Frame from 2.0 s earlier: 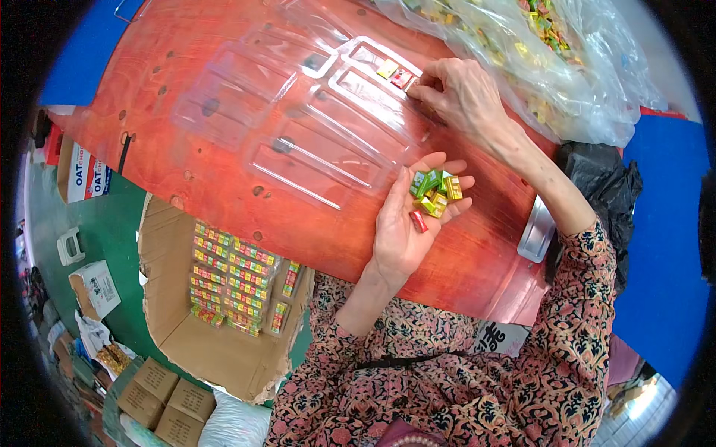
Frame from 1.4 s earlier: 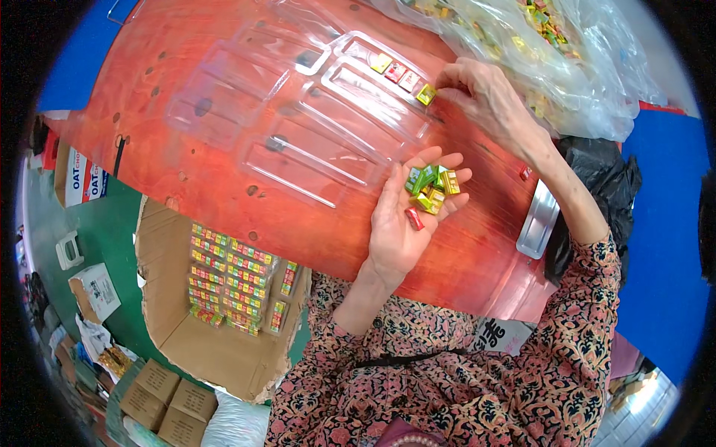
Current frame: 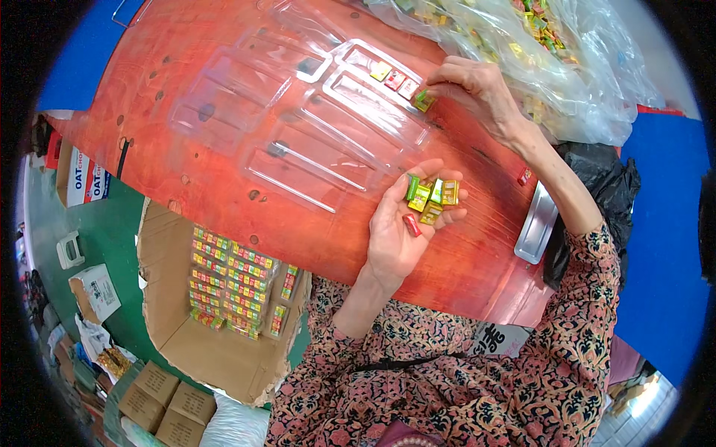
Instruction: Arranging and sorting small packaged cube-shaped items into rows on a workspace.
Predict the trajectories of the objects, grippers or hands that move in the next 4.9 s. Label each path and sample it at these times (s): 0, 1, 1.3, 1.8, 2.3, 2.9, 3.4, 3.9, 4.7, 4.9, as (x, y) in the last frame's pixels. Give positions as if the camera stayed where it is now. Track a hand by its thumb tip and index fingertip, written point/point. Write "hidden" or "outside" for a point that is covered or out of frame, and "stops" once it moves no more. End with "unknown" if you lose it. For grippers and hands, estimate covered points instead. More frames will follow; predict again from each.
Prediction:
red wrapped candy cube: (408, 88) (408, 88) (408, 88) (408, 88) (408, 88) (409, 84) (429, 82) (431, 74) (387, 63) (376, 61)
yellow wrapped candy cube: (450, 192) (452, 194) (451, 194) (451, 195) (450, 195) (453, 194) (453, 190) (441, 179) (457, 188) (457, 189)
right hand: (436, 92)/(433, 83) (432, 109)/(428, 96) (430, 104)/(424, 91) (436, 91)/(430, 82) (443, 104)/(436, 95) (436, 99)/(425, 87) (431, 63)/(412, 68) (432, 65)/(427, 61) (379, 54)/(376, 46) (379, 57)/(376, 46)

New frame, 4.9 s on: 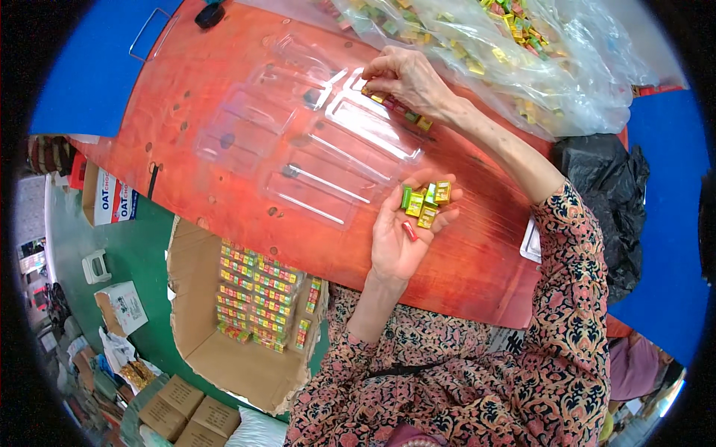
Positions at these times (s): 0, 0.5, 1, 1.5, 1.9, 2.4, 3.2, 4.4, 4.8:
handful of wrapped candy cubes: (423, 202) (424, 201) (405, 200) (410, 202) (412, 202) (412, 202) (414, 201) hidden (414, 203)
yellow wrapped candy cube: (443, 192) (442, 188) (420, 178) (386, 111) (355, 93) stops
left hand: (393, 186)/(428, 170) (393, 184)/(428, 169) (382, 183)/(412, 167) (389, 185)/(418, 165) (393, 186)/(423, 165) stops
right hand: (369, 86)/(366, 76) (375, 86)/(373, 80) (431, 185)/(425, 169) (395, 117)/(403, 114) (362, 84)/(364, 75) (365, 88)/(371, 83) (365, 93)/(370, 82) (384, 88)/(387, 80) (370, 96)/(372, 86)

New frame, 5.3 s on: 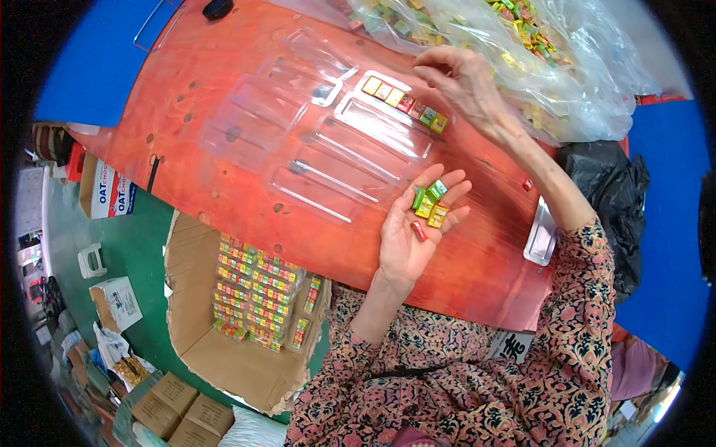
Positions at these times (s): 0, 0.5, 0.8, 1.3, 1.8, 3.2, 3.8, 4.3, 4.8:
handful of wrapped candy cubes: (428, 206) (420, 199) (420, 200) (419, 200) (416, 206) (418, 221) (414, 207) (407, 225) (369, 206)
yellow wrapped candy cube: hidden hidden hidden hidden hidden hidden (419, 215) (417, 212) (382, 125)
left hand: (411, 186)/(442, 166) (403, 182)/(430, 160) (400, 182)/(429, 160) (396, 178)/(426, 160) (392, 183)/(418, 165) (409, 199)/(426, 185) (376, 188)/(417, 171) (384, 190)/(417, 178) (366, 180)/(369, 172)
right hand: (420, 71)/(421, 64) (445, 125)/(440, 120) (443, 123)/(432, 120) (431, 172)/(424, 151) (424, 197)/(419, 183) (501, 175)/(493, 158) (455, 198)/(445, 172) (426, 219)/(418, 203) (390, 129)/(389, 122)

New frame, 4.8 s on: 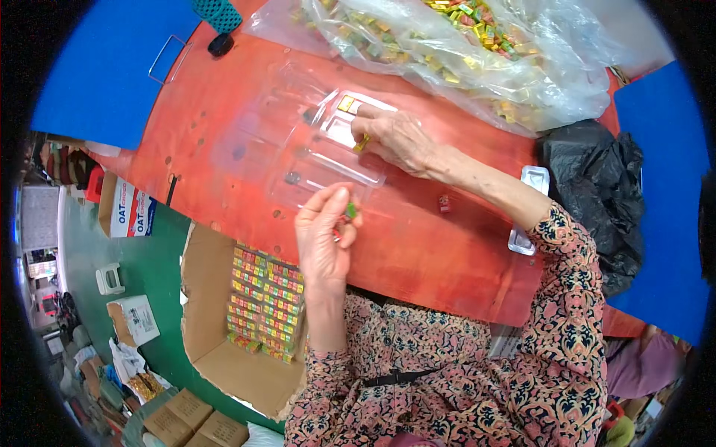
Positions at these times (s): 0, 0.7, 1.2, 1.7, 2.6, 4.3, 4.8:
handful of wrapped candy cubes: (348, 215) hidden hidden hidden hidden (390, 151) (415, 170)
yellow wrapped candy cube: (361, 143) (379, 141) (384, 148) (372, 141) (371, 144) hidden (372, 154)
left hand: (343, 192)/(347, 186) (364, 136)/(361, 124) (356, 130)/(348, 128) (351, 124)/(344, 121) (345, 126)/(340, 124) (386, 120)/(408, 126) (383, 137)/(426, 135)
right hand: (369, 146)/(367, 140) (386, 143)/(386, 134) (389, 148)/(390, 139) (384, 146)/(376, 141) (382, 147)/(373, 139) (405, 6)/outside (413, 66)/(411, 59)

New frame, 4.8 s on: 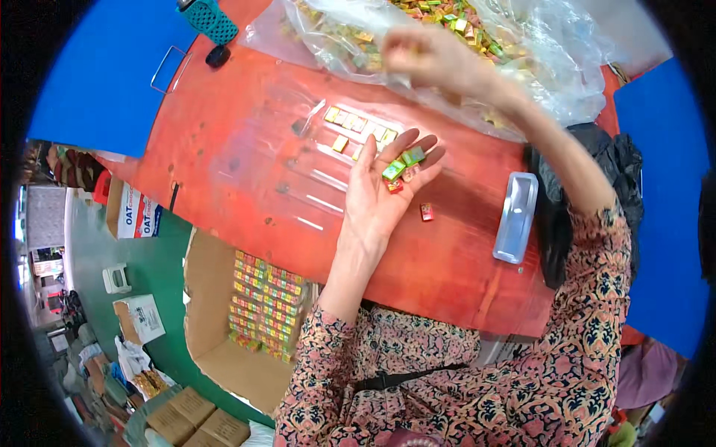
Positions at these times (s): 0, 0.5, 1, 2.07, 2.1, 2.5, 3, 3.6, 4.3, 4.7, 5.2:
handful of wrapped candy cubes: (402, 169) (404, 214) (402, 211) (396, 225) (397, 224) (386, 230) (388, 229) (394, 229) (400, 229) (392, 227) (389, 227)
red wrapped candy cube: hidden hidden (386, 160) (333, 141) (334, 141) (325, 141) stops
red wrapped candy cube: (426, 212) (426, 212) (426, 212) (426, 212) (426, 212) (426, 212) (377, 153) (343, 148) (334, 152) stops
left hand: (370, 137)/(412, 135) (378, 175)/(398, 168) (377, 178)/(404, 166) (371, 195)/(403, 190) (371, 195)/(403, 190) (363, 199)/(392, 195) (364, 199)/(394, 194) (371, 200)/(401, 193) (373, 200)/(406, 195) (368, 197)/(401, 190) (366, 196)/(396, 193)
right hand: (393, 68)/(393, 62) (395, 202)/(388, 198) (398, 150)/(389, 150) (341, 129)/(337, 121) (342, 128)/(337, 121) (412, 169)/(408, 154) (387, 156)/(387, 137) (357, 148)/(366, 135) (355, 129)/(339, 121) (393, 193)/(388, 178) (410, 226)/(396, 202)

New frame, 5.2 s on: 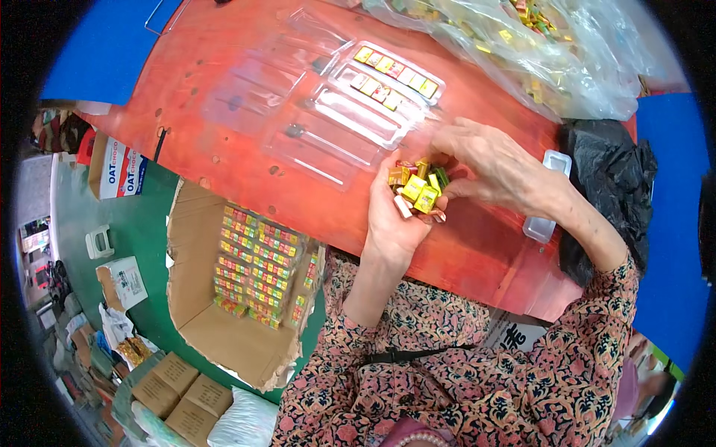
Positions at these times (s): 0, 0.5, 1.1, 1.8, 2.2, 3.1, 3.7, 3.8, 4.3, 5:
green wrapped candy cube: (440, 177) (431, 106) (401, 106) (403, 108) (401, 107) stops
yellow-green wrapped candy cube: hidden hidden hidden hidden hidden (445, 194) (443, 194) (444, 195) (442, 188) (446, 176)
left hand: (392, 151)/(429, 151) (398, 154)/(436, 151) (399, 156)/(439, 154) (401, 156)/(441, 154) (402, 155)/(442, 153) (401, 153)/(445, 151) (398, 153)/(438, 155) (400, 152)/(440, 157) (397, 154)/(433, 155) (399, 153)/(439, 150)
right hand: (448, 190)/(436, 160) (434, 110)/(431, 98) (415, 108)/(403, 102) (414, 108)/(419, 99) (411, 113)/(413, 106) (434, 122)/(428, 110) (447, 175)/(438, 160) (447, 183)/(439, 165) (452, 205)/(445, 179) (458, 178)/(450, 165)

